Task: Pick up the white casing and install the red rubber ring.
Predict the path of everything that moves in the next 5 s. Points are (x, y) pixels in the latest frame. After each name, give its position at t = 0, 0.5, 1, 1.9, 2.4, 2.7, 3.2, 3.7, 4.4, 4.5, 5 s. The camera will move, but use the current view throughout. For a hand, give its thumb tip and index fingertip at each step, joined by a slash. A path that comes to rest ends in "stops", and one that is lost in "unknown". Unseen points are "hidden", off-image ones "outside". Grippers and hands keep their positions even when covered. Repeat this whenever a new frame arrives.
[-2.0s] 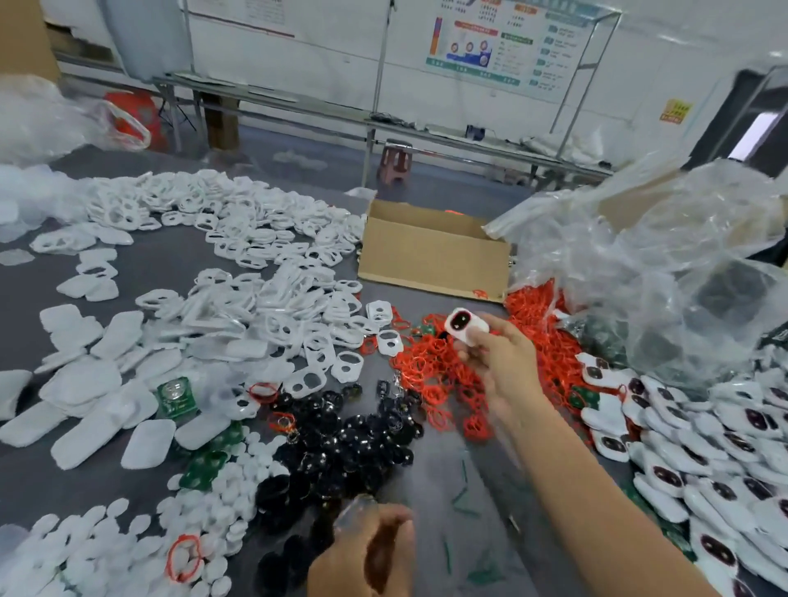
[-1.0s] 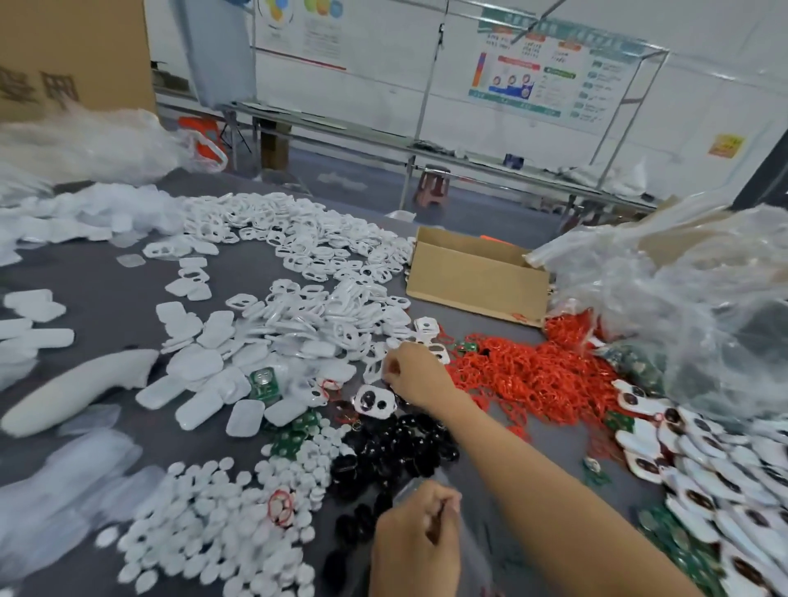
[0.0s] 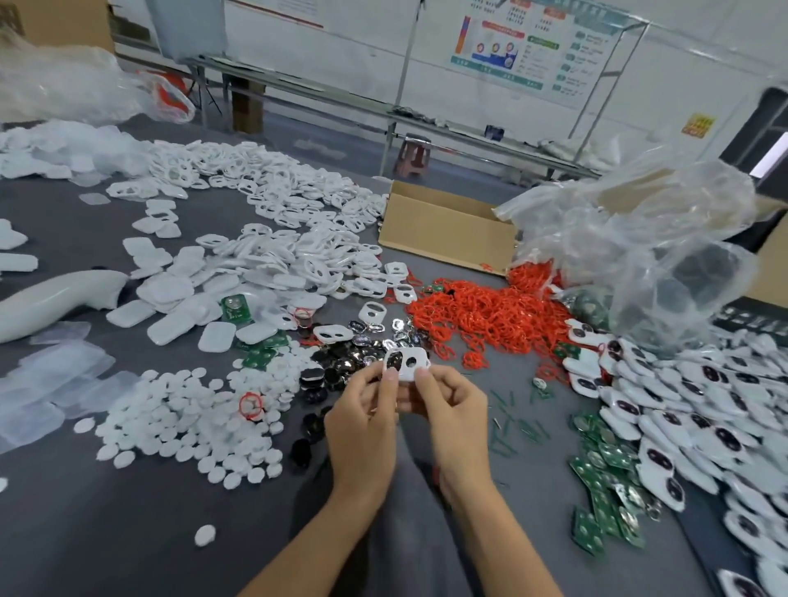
white front casing: (406, 363) (370, 364) (420, 405) (409, 416) (410, 414) (405, 409) (424, 410) (429, 410) (426, 419) (426, 420) (428, 413)
red rubber ring: hidden hidden hidden (472, 394) (445, 403) (442, 408) (458, 385) (439, 403) (434, 412) (435, 413) (434, 405)
left hand: (388, 371)/(392, 364) (364, 364)/(377, 366) (426, 405)/(426, 405) (424, 407)/(439, 403) (439, 402)/(447, 408) (433, 398)/(441, 407) (429, 403)/(443, 383) (431, 409)/(444, 397) (437, 407)/(441, 413) (435, 407)/(442, 412) (427, 400)/(439, 398)
right hand: (417, 372)/(409, 381) (412, 416)/(385, 392) (534, 379)/(541, 381) (468, 396)/(469, 399) (451, 406)/(437, 391) (447, 403)/(439, 400) (451, 396)/(458, 383) (442, 414)/(440, 394) (432, 424)/(440, 393) (432, 424)/(439, 394) (438, 403)/(425, 396)

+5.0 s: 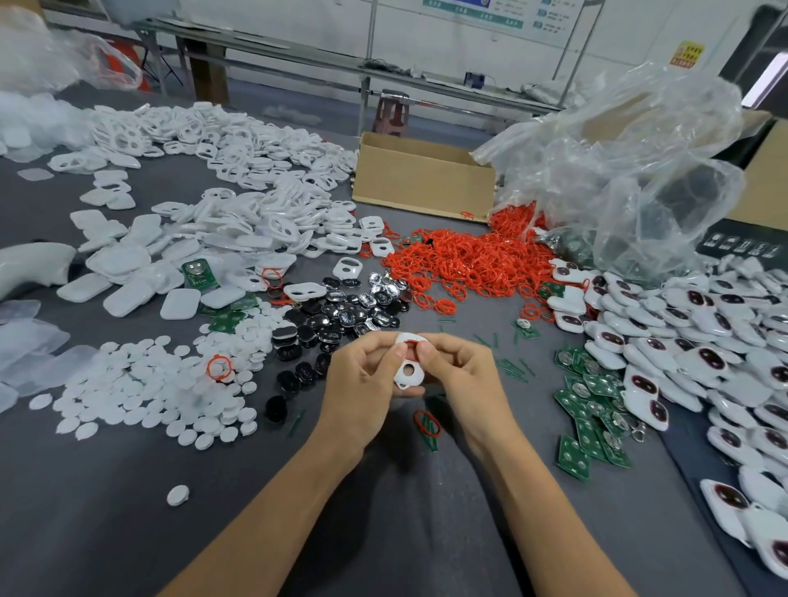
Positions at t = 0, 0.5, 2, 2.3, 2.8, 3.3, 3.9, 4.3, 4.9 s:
white front casing: (409, 361) (347, 340) (386, 353) (392, 358) (392, 362) (407, 346) (393, 372) (395, 369) (399, 365)
red rubber ring: (410, 350) (346, 328) (388, 347) (393, 352) (395, 355) (404, 341) hidden hidden hidden
left hand: (402, 345)/(415, 342) (329, 327)/(350, 324) (377, 338)/(390, 331) (384, 343)/(398, 338) (392, 362)/(400, 344) (394, 343)/(394, 337) (389, 368)/(399, 357) unknown
right hand: (415, 347)/(400, 341) (422, 322)/(406, 312) (408, 345)/(394, 337) (395, 353)/(398, 344) (397, 353)/(392, 355) (406, 343)/(406, 337) (374, 321)/(365, 328) (267, 344)/(259, 335) (329, 302)/(332, 295)

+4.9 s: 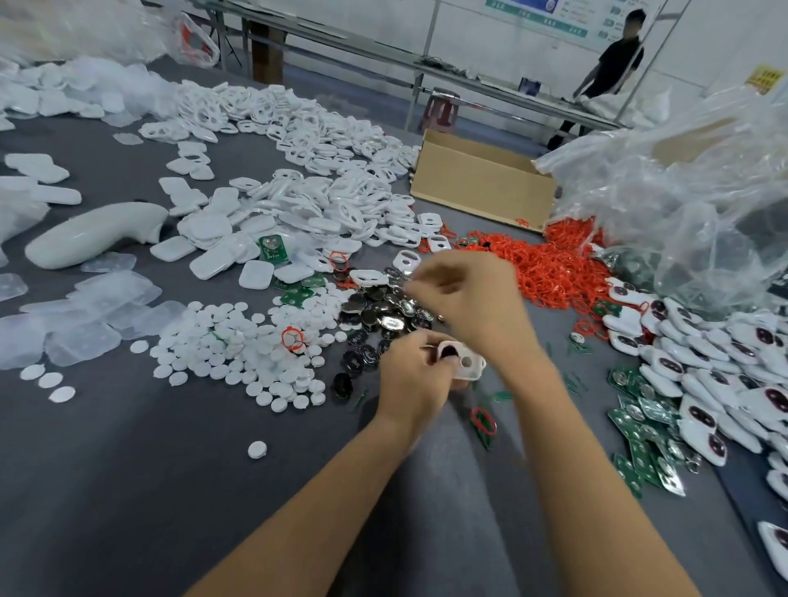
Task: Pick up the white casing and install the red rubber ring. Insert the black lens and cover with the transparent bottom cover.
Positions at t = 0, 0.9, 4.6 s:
right hand: (406, 290)/(410, 284) (471, 346)/(464, 343) (440, 235)/(446, 225)

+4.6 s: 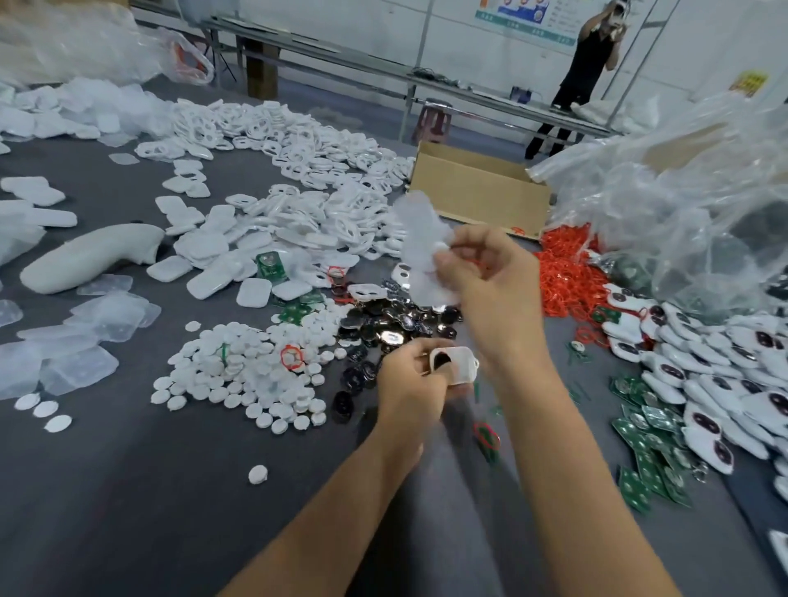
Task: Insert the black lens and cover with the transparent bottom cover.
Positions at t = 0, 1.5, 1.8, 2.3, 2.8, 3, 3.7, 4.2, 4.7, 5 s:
white front casing: (453, 366) (448, 362) (448, 362) (448, 362) (459, 370) (470, 375) (473, 372) (464, 370) stops
black oval lens: (442, 362) (437, 359) (436, 359) (437, 358) (449, 367) (461, 375) (464, 373) (456, 368) stops
small white round button: (462, 367) (457, 364) (458, 364) (459, 363) (470, 374) hidden hidden hidden hidden (477, 369)
transparent cover: (422, 250) (513, 403) (515, 398) (514, 396) (502, 367) (496, 369) (473, 372) (465, 370) (478, 364) (547, 344)
transparent cover: hidden (525, 384) (532, 372) (575, 376) stops
left hand: (447, 368)/(452, 354) (448, 365)/(452, 345) (449, 367)/(453, 347) (449, 366)/(453, 347) (466, 378)/(466, 360) (483, 401)/(476, 362) (484, 396)/(483, 362) (464, 376)/(470, 359) stops
right hand: (437, 251)/(443, 241) (515, 397)/(514, 353) (535, 372)/(528, 374) (505, 402)/(513, 396) (510, 373)/(521, 366) (506, 366)/(502, 355) (480, 366)/(491, 359) (486, 366)/(479, 355) (502, 355)/(499, 357) (573, 345)/(570, 349)

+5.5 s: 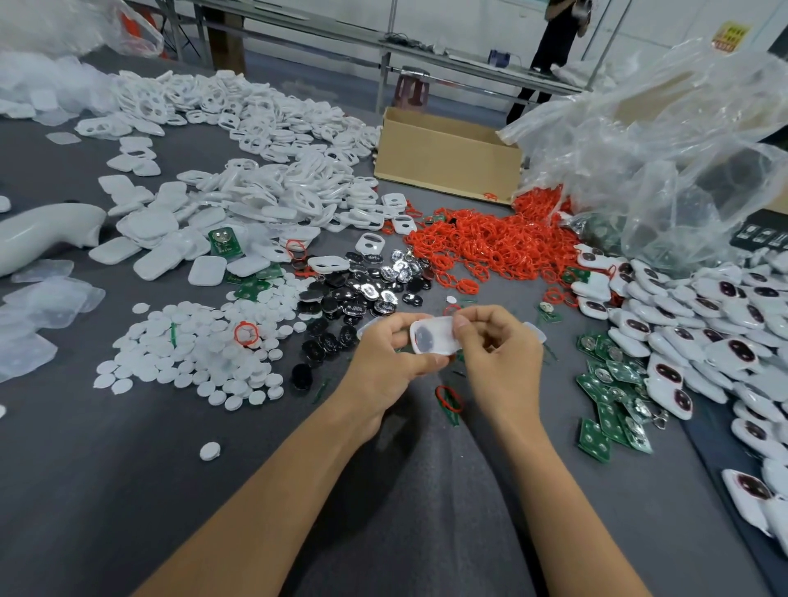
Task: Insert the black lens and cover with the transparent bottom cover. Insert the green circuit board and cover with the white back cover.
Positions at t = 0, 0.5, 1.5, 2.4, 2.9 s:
green circuit board: hidden hidden (576, 354) (444, 342) (437, 336)
left hand: (446, 364)/(435, 324) (442, 360)/(438, 324) (438, 350)/(441, 325) (453, 367)/(447, 329) (442, 358)/(447, 328)
right hand: (458, 320)/(453, 319) (453, 326)/(448, 321) (598, 356)/(579, 348) (456, 335)/(444, 323) (448, 343)/(445, 325)

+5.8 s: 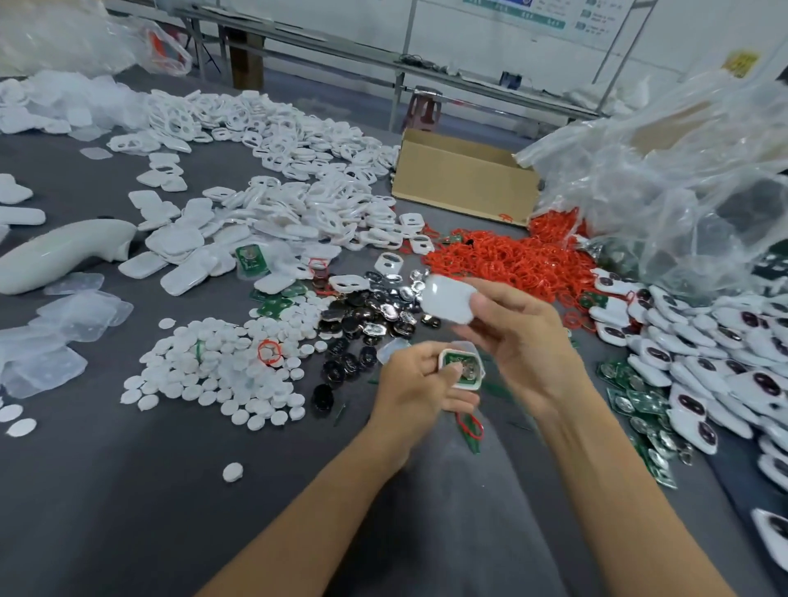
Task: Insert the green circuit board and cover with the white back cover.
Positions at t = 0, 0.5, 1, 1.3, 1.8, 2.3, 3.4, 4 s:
white back cover: (449, 299) (526, 334) (487, 351) (469, 363) (458, 364) (460, 368) hidden hidden
left hand: (454, 366)/(464, 356) (456, 367)/(474, 356) (439, 342)/(466, 355) (441, 343)/(466, 358) (444, 346)/(471, 356) (444, 352)/(475, 355) (443, 360)/(447, 329) (452, 357)/(463, 328)
right hand: (469, 302)/(457, 286) (506, 347)/(511, 327) (500, 339)/(486, 338) (481, 342)/(467, 345) (468, 347)/(461, 346) (465, 351)/(469, 372) (451, 373)/(450, 355) (449, 375)/(433, 360)

